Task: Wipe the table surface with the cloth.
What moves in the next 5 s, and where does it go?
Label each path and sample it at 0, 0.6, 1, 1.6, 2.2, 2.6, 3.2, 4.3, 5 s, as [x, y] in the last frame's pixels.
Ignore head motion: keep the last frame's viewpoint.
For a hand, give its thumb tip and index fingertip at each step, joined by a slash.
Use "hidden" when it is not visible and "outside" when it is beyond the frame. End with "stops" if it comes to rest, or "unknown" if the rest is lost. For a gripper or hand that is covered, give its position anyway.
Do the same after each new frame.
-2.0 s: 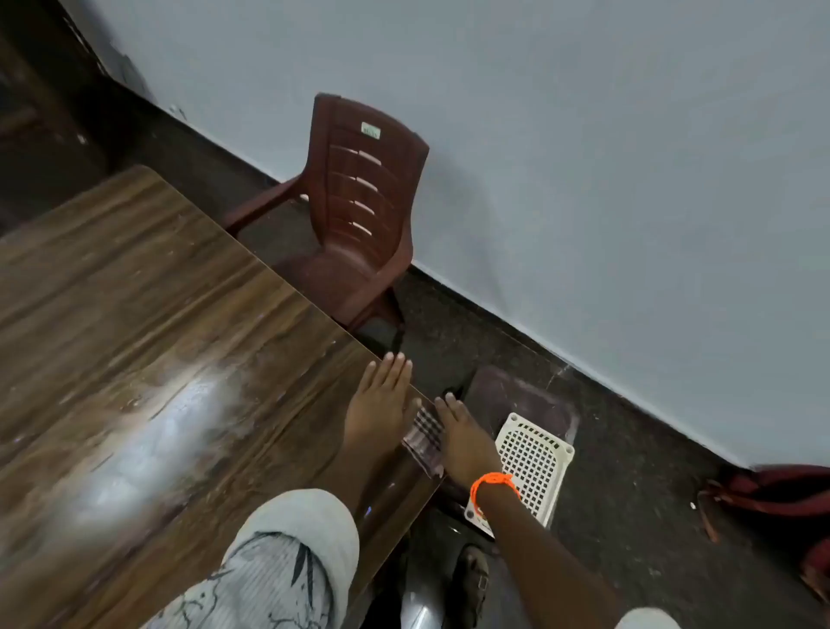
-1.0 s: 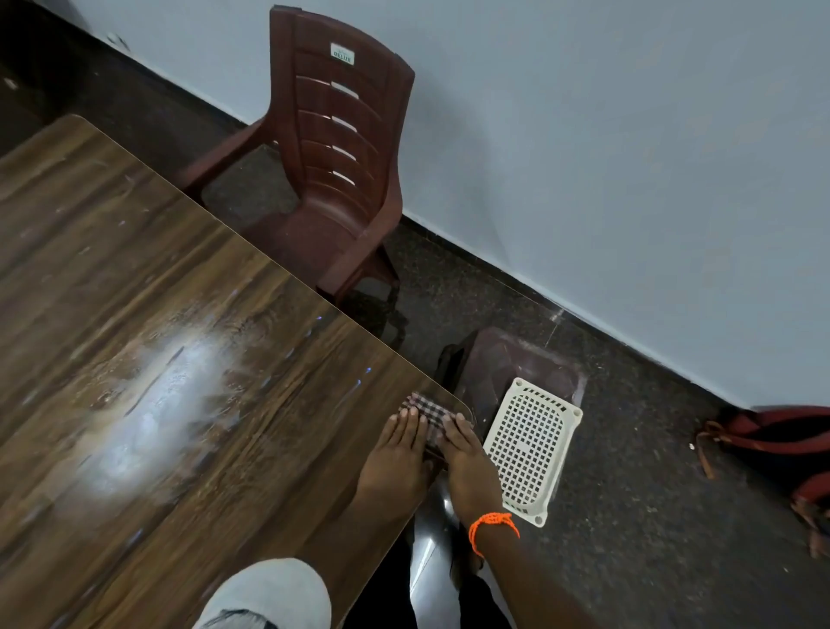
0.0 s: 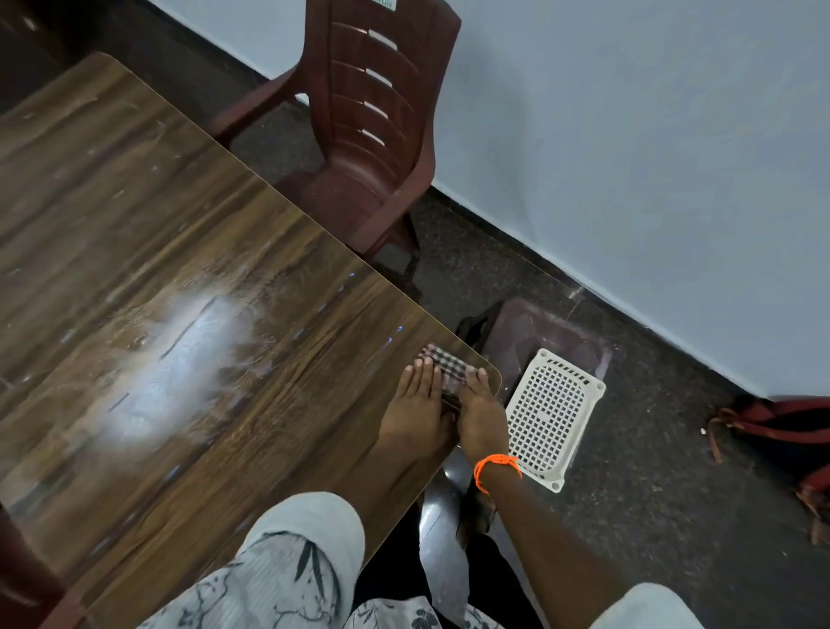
folded checkered cloth: [446, 371] [446, 387] [417, 438] [387, 449] [374, 452] [403, 458] [371, 508] [311, 521] [288, 555]
left hand: [449, 407]/[433, 364] [450, 428]/[431, 379] [434, 499]/[407, 444] [414, 500]/[377, 458] [398, 493]/[365, 452] [429, 504]/[392, 459] [389, 557]/[363, 506] [328, 573]/[299, 522] [314, 610]/[279, 557]
right hand: [464, 402]/[452, 377] [465, 410]/[457, 391] [447, 457]/[435, 432] [413, 465]/[402, 439] [408, 471]/[388, 451] [436, 477]/[421, 460] [406, 533]/[391, 511] [340, 532]/[323, 520] [317, 561]/[303, 537]

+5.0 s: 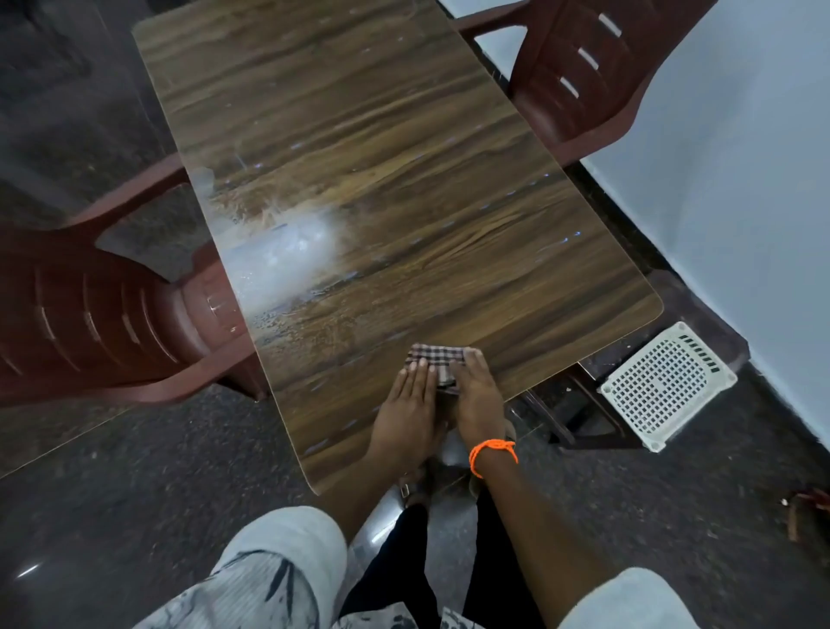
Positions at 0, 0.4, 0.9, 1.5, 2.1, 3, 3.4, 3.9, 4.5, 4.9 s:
folded checkered cloth: [438, 366] [434, 404] [384, 422] [354, 413] [331, 413] [327, 408] [326, 446] [307, 387] [359, 386] [320, 375]
left hand: [448, 416]/[429, 366] [441, 471]/[423, 412] [397, 491]/[375, 432] [368, 463]/[343, 420] [346, 452]/[320, 418] [345, 445]/[317, 411] [353, 491]/[318, 458] [322, 419]/[293, 390] [377, 423]/[348, 389] [341, 405]/[307, 379]
right hand: [462, 380]/[455, 358] [461, 426]/[450, 406] [417, 445]/[401, 419] [383, 429]/[371, 414] [362, 444]/[349, 421] [361, 417]/[338, 397] [357, 467]/[335, 449] [333, 401]/[318, 392] [391, 407]/[376, 388] [354, 398]/[335, 379]

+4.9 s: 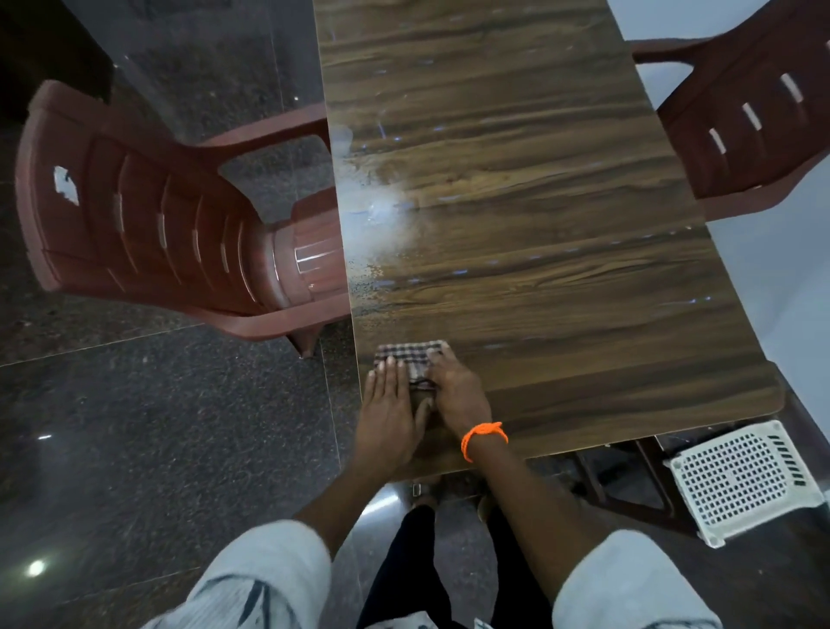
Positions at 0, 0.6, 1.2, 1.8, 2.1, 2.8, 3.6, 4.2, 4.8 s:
folded checkered cloth: [412, 363] [484, 350] [519, 377] [531, 354] [605, 339] [625, 348] [673, 335] [672, 328] [698, 300]
left hand: [427, 399]/[398, 363] [490, 387]/[469, 347] [530, 426]/[505, 383] [547, 406]/[518, 367] [605, 380]/[591, 340] [628, 395]/[620, 350] [678, 372]/[660, 335] [681, 361]/[668, 329] [710, 331]/[681, 297]
right hand: [440, 396]/[425, 371] [513, 371]/[501, 356] [549, 397]/[537, 378] [566, 373]/[550, 362] [633, 367]/[620, 347] [657, 378]/[646, 355] [699, 367]/[694, 346] [689, 361]/[687, 339] [710, 328]/[703, 307]

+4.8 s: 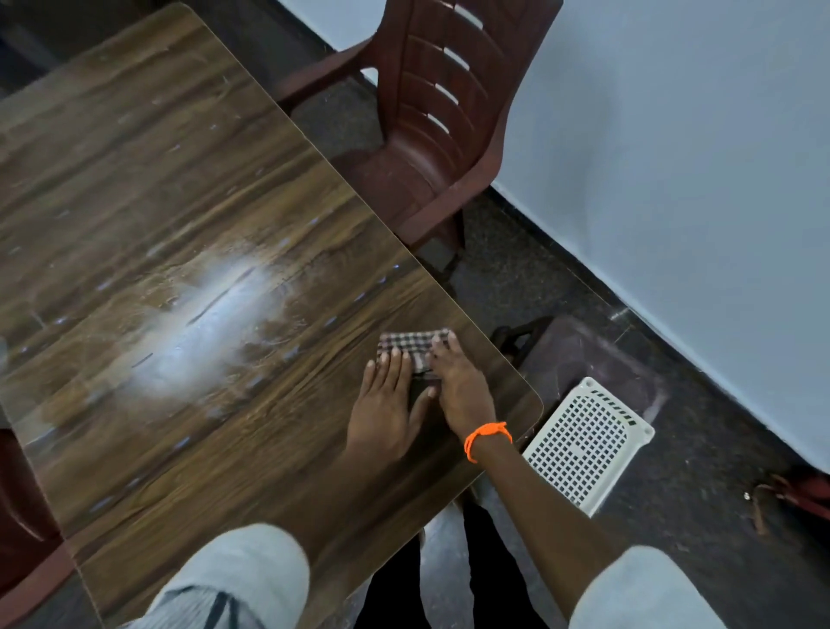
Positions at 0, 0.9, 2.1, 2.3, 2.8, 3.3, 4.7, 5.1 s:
folded checkered cloth: [416, 353] [423, 289] [376, 368] [386, 348] [349, 390] [308, 380] [229, 432] [239, 461]
left hand: [428, 389]/[402, 354] [427, 315]/[409, 285] [382, 399]/[363, 370] [392, 374]/[372, 347] [363, 426]/[339, 397] [315, 407]/[296, 384] [249, 463]/[215, 443] [271, 496]/[236, 473]
right hand: [442, 373]/[429, 352] [441, 315]/[429, 297] [406, 389]/[388, 368] [413, 366]/[397, 352] [379, 407]/[362, 390] [333, 400]/[319, 378] [272, 442]/[249, 426] [285, 456]/[258, 450]

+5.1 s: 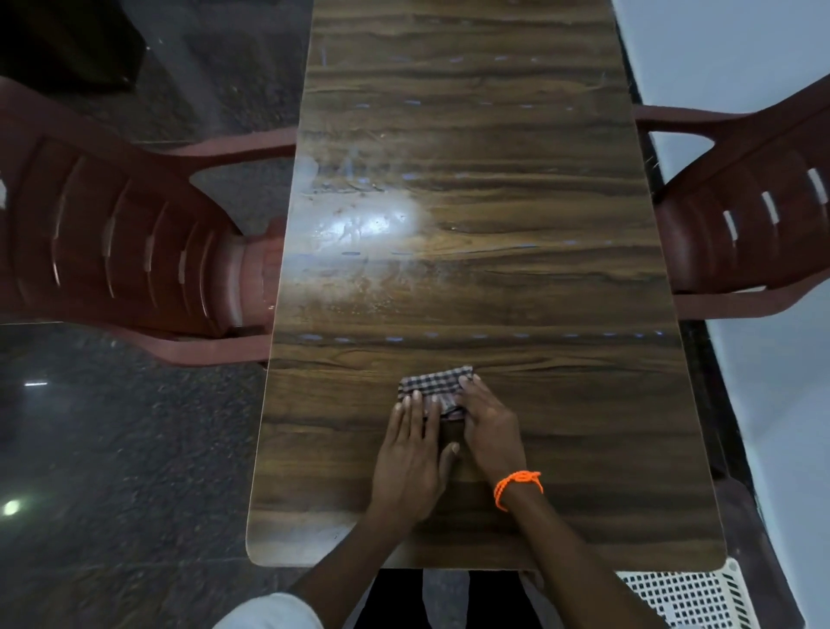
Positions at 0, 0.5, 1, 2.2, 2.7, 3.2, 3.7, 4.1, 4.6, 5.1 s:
folded checkered cloth: [438, 392] [370, 388] [344, 364] [337, 365] [286, 370] [291, 317] [339, 358] [337, 316] [416, 341] [408, 355]
left hand: [453, 442]/[429, 398] [389, 432]/[354, 398] [363, 400]/[329, 370] [352, 397]/[323, 371] [309, 396]/[279, 387] [306, 338]/[276, 320] [350, 386]/[324, 360] [337, 333]/[326, 322] [415, 365]/[404, 343] [406, 385]/[396, 365]
right hand: [473, 417]/[457, 394] [403, 412]/[386, 398] [374, 379]/[362, 367] [375, 379]/[358, 362] [324, 368]/[302, 356] [321, 326]/[295, 308] [372, 387]/[353, 364] [358, 333]/[349, 320] [446, 370]/[435, 347] [438, 376]/[427, 354]

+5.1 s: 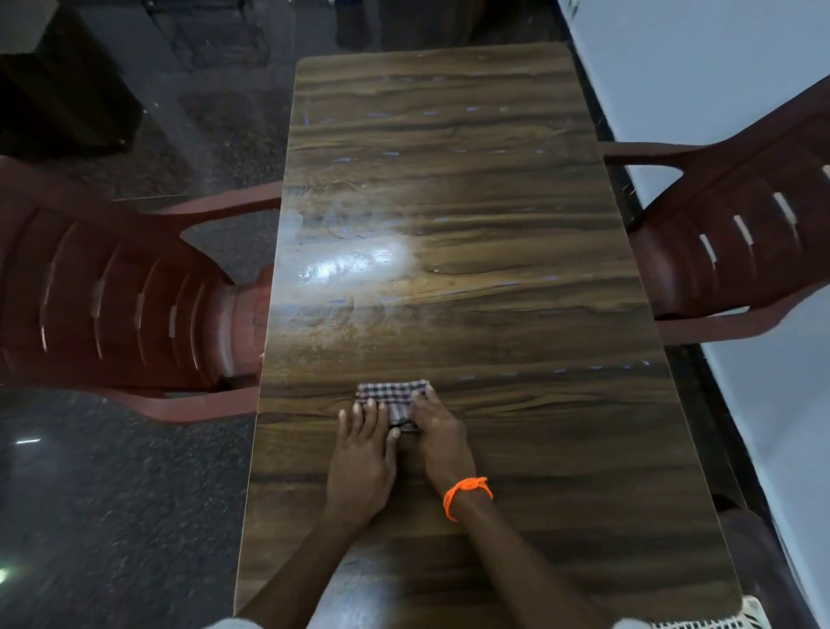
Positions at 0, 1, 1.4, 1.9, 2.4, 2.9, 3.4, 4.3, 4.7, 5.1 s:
folded checkered cloth: [394, 402] [506, 387] [487, 370] [556, 346] [601, 391] [596, 382] [627, 336] [616, 279] [625, 321] [597, 277]
left hand: [393, 435]/[384, 413] [506, 418]/[490, 388] [492, 403]/[469, 374] [560, 375]/[535, 341] [597, 426]/[580, 389] [591, 419]/[579, 388] [620, 359]/[606, 329] [611, 300]/[598, 274] [624, 342]/[609, 311] [591, 292]/[576, 269]
right hand: [426, 422]/[414, 400] [536, 420]/[523, 397] [517, 395]/[503, 372] [579, 374]/[568, 358] [631, 431]/[620, 401] [626, 418]/[615, 389] [652, 365]/[639, 348] [623, 306]/[622, 292] [645, 355]/[632, 334] [612, 301]/[602, 295]

